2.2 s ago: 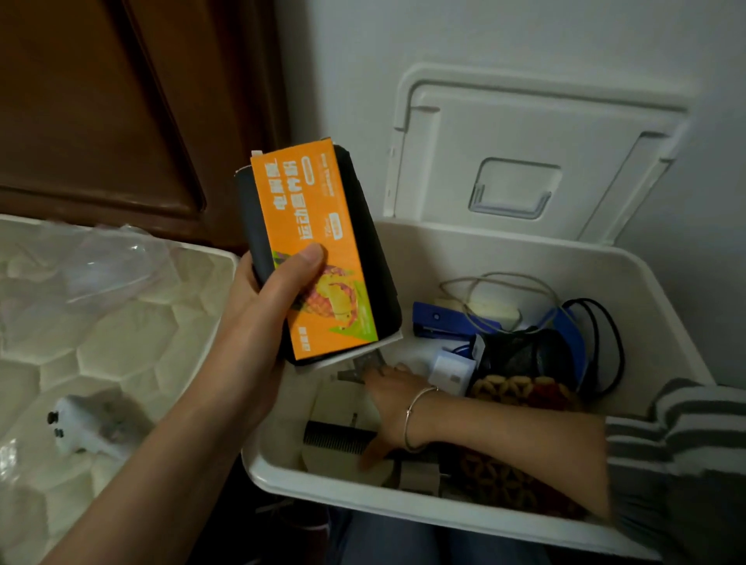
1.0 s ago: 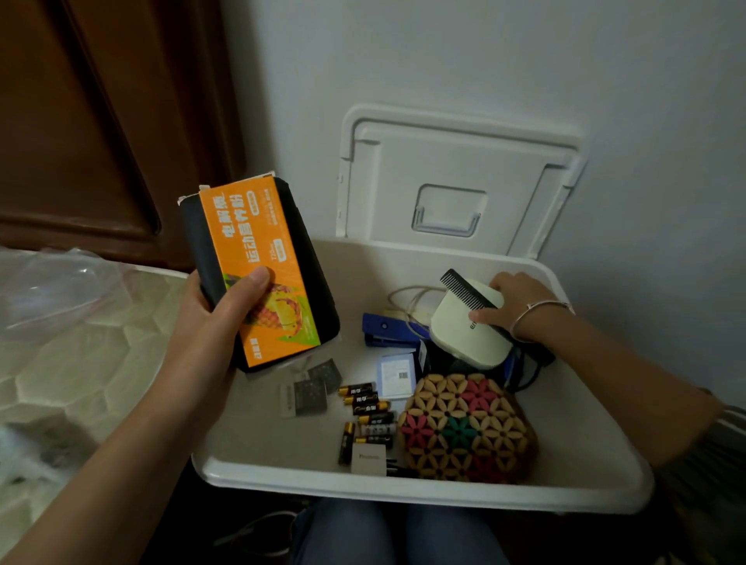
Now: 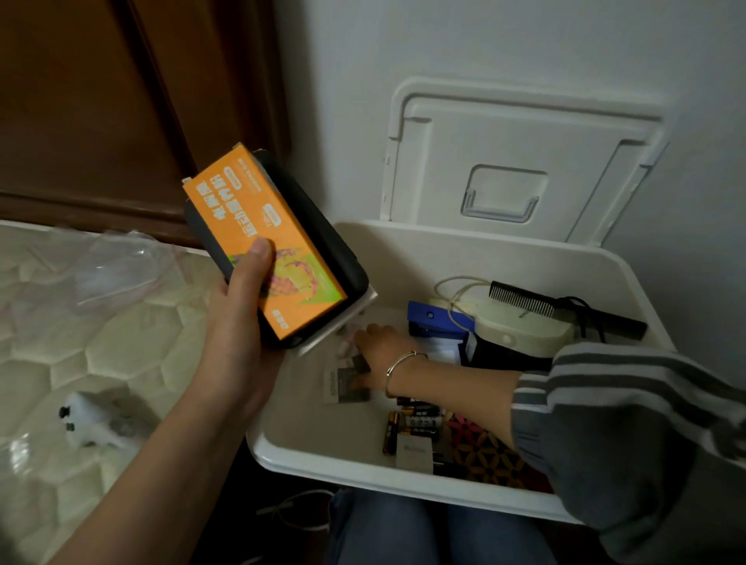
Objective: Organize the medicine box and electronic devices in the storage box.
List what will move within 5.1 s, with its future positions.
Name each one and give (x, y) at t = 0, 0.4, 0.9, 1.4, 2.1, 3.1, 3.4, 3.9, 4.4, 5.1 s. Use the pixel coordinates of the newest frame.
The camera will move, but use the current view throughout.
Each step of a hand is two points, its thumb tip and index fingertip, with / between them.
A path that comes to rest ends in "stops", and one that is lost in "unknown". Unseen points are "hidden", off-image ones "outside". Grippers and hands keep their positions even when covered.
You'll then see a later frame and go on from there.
orange box stacked with black case and white box: (272, 245) (269, 246) (266, 245) (241, 246) (239, 248) (240, 247) (242, 247) (289, 254) (353, 363) (360, 377)
grey medicine sachets: (349, 381) (366, 368) (548, 403) (543, 446) stops
pink nail polish bottle: hidden (347, 340) (347, 340) (353, 324) (359, 306) stops
left hand: (269, 242)/(282, 232) (270, 245)/(277, 234) (267, 247)/(272, 234) (236, 244)/(262, 236) (233, 248)/(263, 235) (233, 248)/(260, 235) (234, 248)/(260, 236) (291, 244)/(294, 237) (380, 358)/(327, 305) (384, 393)/(326, 316)
right hand: (351, 380)/(350, 340) (365, 368)/(373, 356) (559, 377)/(554, 367) (362, 347)/(344, 335) (364, 304)/(361, 300) (340, 333)/(353, 338) (341, 314)/(347, 321) (383, 372)/(366, 351) (416, 377)/(399, 373) (386, 324)/(378, 347)

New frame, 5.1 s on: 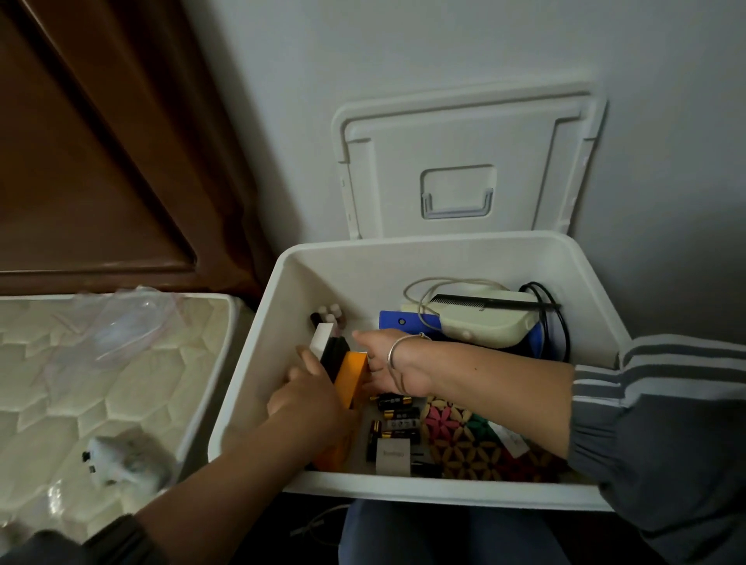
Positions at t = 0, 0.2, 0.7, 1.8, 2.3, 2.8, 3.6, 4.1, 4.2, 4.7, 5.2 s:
orange box stacked with black case and white box: (336, 390) (336, 393) (323, 407) (323, 412) stops
white charger plug: (394, 457) (394, 457) (394, 457) (383, 432) (368, 390) (372, 356) (355, 353) stops
small blue-white box with QR code: (370, 376) (370, 376) (370, 376) (370, 376) (385, 352) (385, 357) (386, 364) stops
bunch of AA batteries: (397, 416) (397, 416) (397, 416) (383, 382) (368, 354) (379, 387) stops
left hand: (360, 402)/(297, 338) (361, 411)/(305, 334) (349, 424)/(362, 400) (337, 413)/(353, 403) stops
right hand: (352, 337)/(353, 359) (350, 330)/(355, 358) (361, 334)/(339, 370) (391, 439)/(369, 380) (373, 398)/(374, 375) (381, 361)/(381, 340) (432, 475)/(433, 447) (420, 483)/(423, 456) (421, 482)/(422, 459) (424, 469)/(419, 460) (398, 310)/(404, 300)

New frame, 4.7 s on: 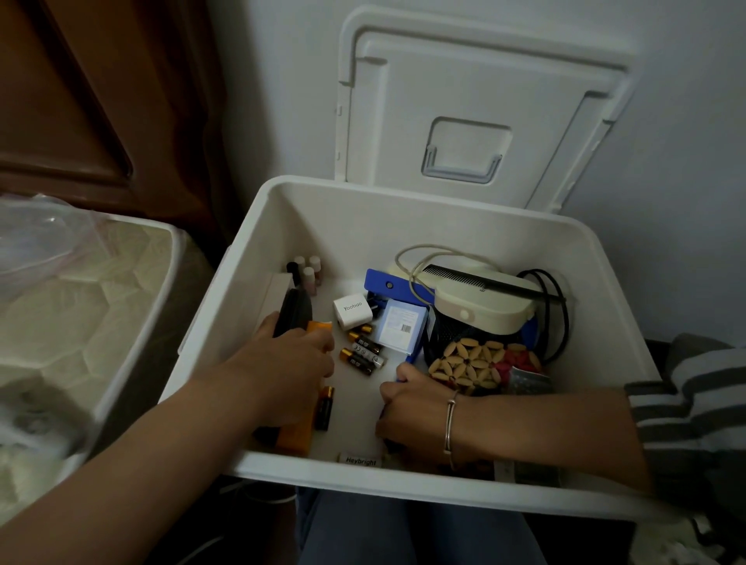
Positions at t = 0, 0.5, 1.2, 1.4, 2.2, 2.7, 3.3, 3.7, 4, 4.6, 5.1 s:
pale green square case: (483, 298) (483, 298) (483, 298) (483, 298) (483, 298) (463, 289) (510, 294) (484, 286) (390, 420) (366, 411) (371, 413)
black comb: (495, 284) (495, 284) (495, 284) (495, 284) (495, 284) (530, 290) (505, 290) (488, 290) (475, 291) stops
white labelled battery: (360, 460) (360, 460) (360, 460) (355, 457) (361, 297) (347, 291) stops
right hand: (398, 439)/(391, 430) (390, 271)/(396, 260) (360, 351)/(364, 335) (364, 451)/(362, 431) (364, 298)/(369, 289) (406, 284)/(415, 264) (482, 289)/(480, 274) (502, 290)/(482, 258) (417, 415)/(391, 396) (415, 416)/(389, 412) (358, 418)/(350, 357)

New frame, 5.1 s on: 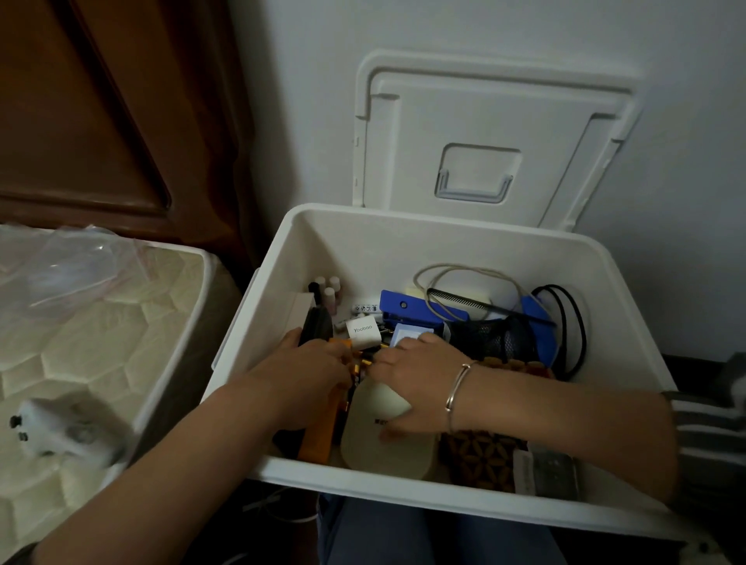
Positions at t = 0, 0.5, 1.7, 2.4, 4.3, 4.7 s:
pale green square case: (390, 428) (396, 429) (476, 326) (472, 327) stops
bunch of AA batteries: (362, 397) (362, 397) (425, 372) (426, 388) hidden hidden
left hand: (332, 386)/(355, 382) (349, 382)/(357, 384) (357, 439)/(377, 368) (360, 386)/(386, 374) unknown
right hand: (378, 431)/(369, 372) (391, 424)/(400, 395) (470, 309)/(472, 310) (469, 308)/(470, 311) stops

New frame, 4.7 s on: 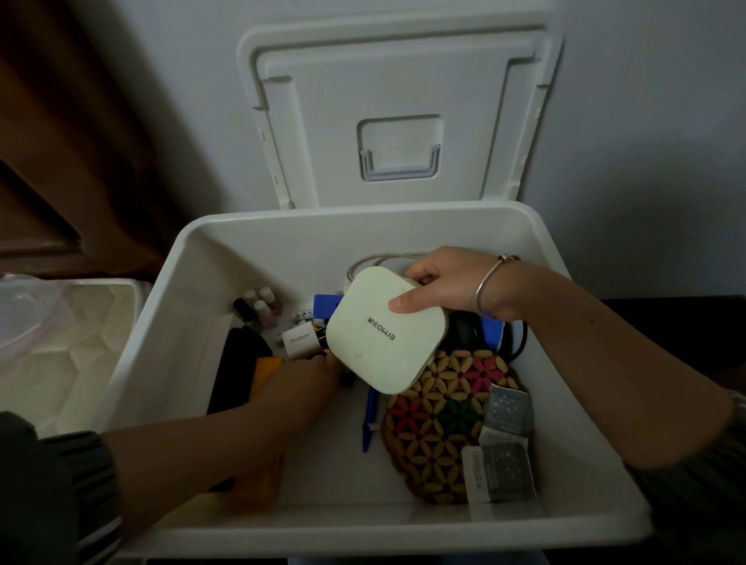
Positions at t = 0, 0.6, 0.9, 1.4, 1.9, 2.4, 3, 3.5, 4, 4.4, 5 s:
orange box stacked with black case and white box: (251, 414) (251, 414) (251, 414) (251, 414) (251, 414) (251, 414) (251, 414) (251, 414) (252, 426) stops
pale green square case: (386, 330) (380, 357) (359, 406) (332, 438) (325, 455) (335, 449) stops
bunch of AA batteries: hidden (315, 377) (297, 364) (281, 349) (275, 330) (361, 287) (456, 281) (468, 264) (451, 280) (411, 292) (380, 306)
right hand: (384, 306)/(397, 308) (389, 330)/(390, 330) (359, 377)/(392, 371) (339, 398)/(361, 379) (318, 410)/(328, 378) (363, 259)/(343, 286) (445, 275)/(458, 265) (470, 250)/(475, 244) (458, 252)/(465, 252) (440, 262)/(467, 252) (334, 430)/(345, 375)

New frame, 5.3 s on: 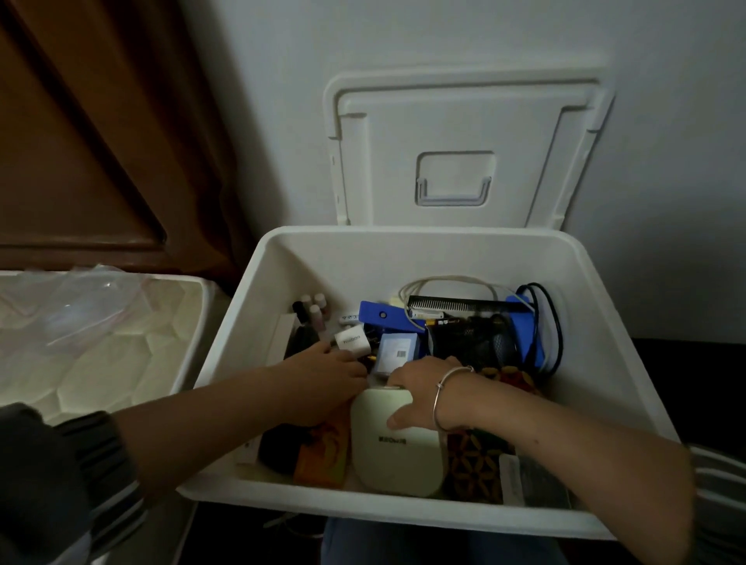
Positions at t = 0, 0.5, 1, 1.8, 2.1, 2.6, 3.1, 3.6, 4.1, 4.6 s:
orange box stacked with black case and white box: (312, 422) (312, 419) (304, 416) (303, 405) stops
pale green square case: (397, 440) (403, 442) (396, 442) (367, 445) (367, 462) (370, 459) (368, 449) (374, 439) (378, 445) (377, 433)
blue pen: hidden hidden hidden hidden (409, 409) (407, 420) (430, 423) (432, 418) (425, 416) (424, 398)
left hand: (340, 400)/(371, 380) (329, 403)/(362, 388) (315, 403)/(338, 386) (365, 419)/(375, 404) (342, 447)/(371, 415) (353, 437)/(376, 422) (355, 428)/(364, 408) (344, 402)/(353, 389) (368, 476)/(405, 432) (374, 412)/(383, 392)
right hand: (382, 420)/(396, 394) (388, 420)/(406, 395) (382, 406)/(387, 386) (392, 378)/(404, 393) (402, 365)/(399, 367) (412, 394)/(396, 389) (433, 389)/(415, 380) (441, 390)/(426, 377) (439, 391)/(422, 391) (468, 335)/(454, 311)

